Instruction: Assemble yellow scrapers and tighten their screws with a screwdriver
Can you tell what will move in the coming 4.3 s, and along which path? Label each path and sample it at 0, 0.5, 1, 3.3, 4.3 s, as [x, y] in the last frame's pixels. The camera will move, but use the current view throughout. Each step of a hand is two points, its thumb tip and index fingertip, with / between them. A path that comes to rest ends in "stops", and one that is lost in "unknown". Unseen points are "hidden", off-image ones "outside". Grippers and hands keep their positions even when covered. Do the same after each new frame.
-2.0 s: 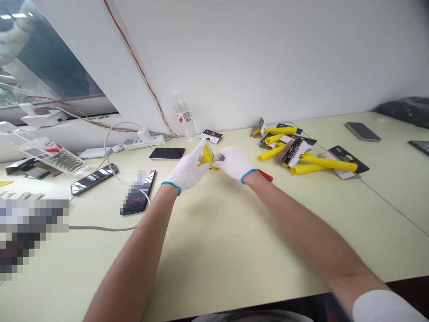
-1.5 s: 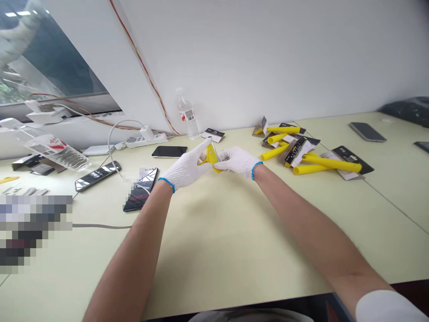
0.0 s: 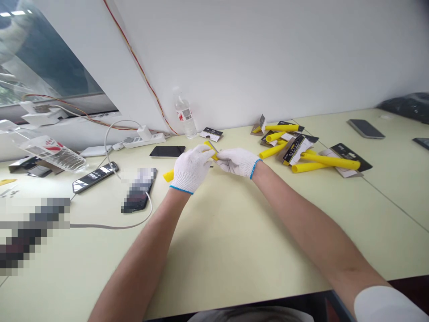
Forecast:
yellow scraper: [201, 156] [201, 158] [167, 156] [204, 177] [210, 179]
left hand: [209, 160]/[213, 155] [204, 155]/[208, 150] [168, 144]/[169, 142] [216, 167]/[213, 171] [223, 165]/[220, 167]
right hand: [214, 149]/[218, 157] [209, 145]/[212, 152] [190, 172]/[187, 169] [233, 165]/[231, 165] [223, 162]/[224, 163]

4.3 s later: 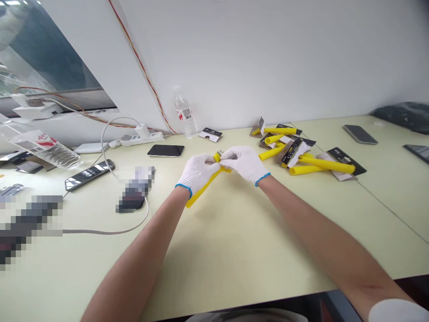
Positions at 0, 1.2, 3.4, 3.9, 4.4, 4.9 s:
yellow scraper: [209, 180] [209, 181] [219, 166] stops
left hand: [222, 165]/[220, 167] [222, 156]/[218, 160] unknown
right hand: [223, 163]/[223, 164] [224, 156]/[221, 155] [238, 142]/[236, 167] [232, 146]/[230, 165] stops

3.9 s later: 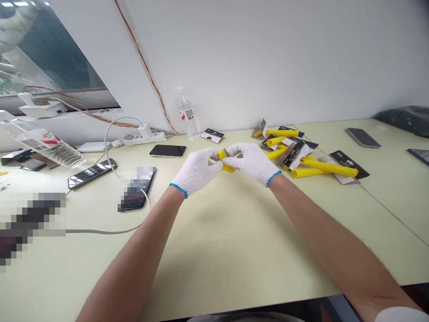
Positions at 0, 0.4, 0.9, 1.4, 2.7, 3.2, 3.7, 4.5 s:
yellow scraper: [224, 165] [222, 168] [224, 167] [207, 174] [197, 171] [203, 157] [204, 155] [202, 152]
red-handled screwdriver: hidden hidden hidden [252, 170] [246, 171] [246, 172] [246, 175] [245, 176]
right hand: [235, 147]/[231, 167] [236, 145]/[232, 167] [235, 146]/[232, 169] [242, 152]/[248, 158] [249, 174]/[257, 183] [249, 174]/[258, 186] [246, 177]/[253, 186] [244, 178]/[251, 186]

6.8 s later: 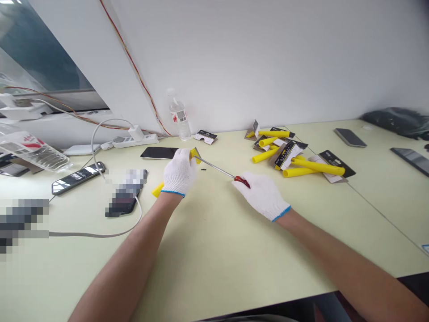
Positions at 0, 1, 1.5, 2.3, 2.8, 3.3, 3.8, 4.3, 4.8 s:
right hand: [234, 182]/[241, 189] [234, 178]/[238, 191] [233, 179]/[239, 188] [236, 179]/[243, 186] [241, 177]/[243, 185] [247, 169]/[247, 186] [237, 177]/[240, 190] stops

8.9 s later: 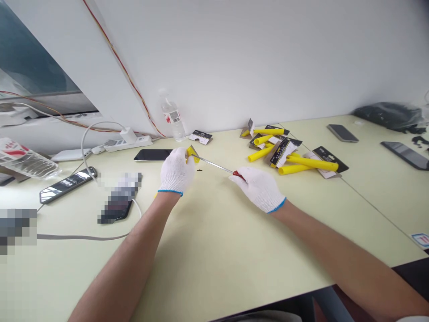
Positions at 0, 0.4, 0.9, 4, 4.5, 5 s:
yellow scraper: [191, 154] [193, 156] [193, 158] [182, 166] [184, 156] [163, 147]
red-handled screwdriver: [234, 173] [234, 177] [235, 180] hidden [226, 161] [226, 161]
black and white cardboard sleeve: [200, 137] [200, 137] [200, 137] [200, 137] [202, 134] [208, 130]
left hand: [189, 159]/[191, 159] [191, 162]/[193, 159] [191, 162]/[192, 162] [182, 159]/[179, 156] [189, 155]/[191, 160] [167, 141]/[169, 146]
right hand: [233, 173]/[237, 182] [235, 172]/[244, 189] [233, 174]/[240, 190] unknown

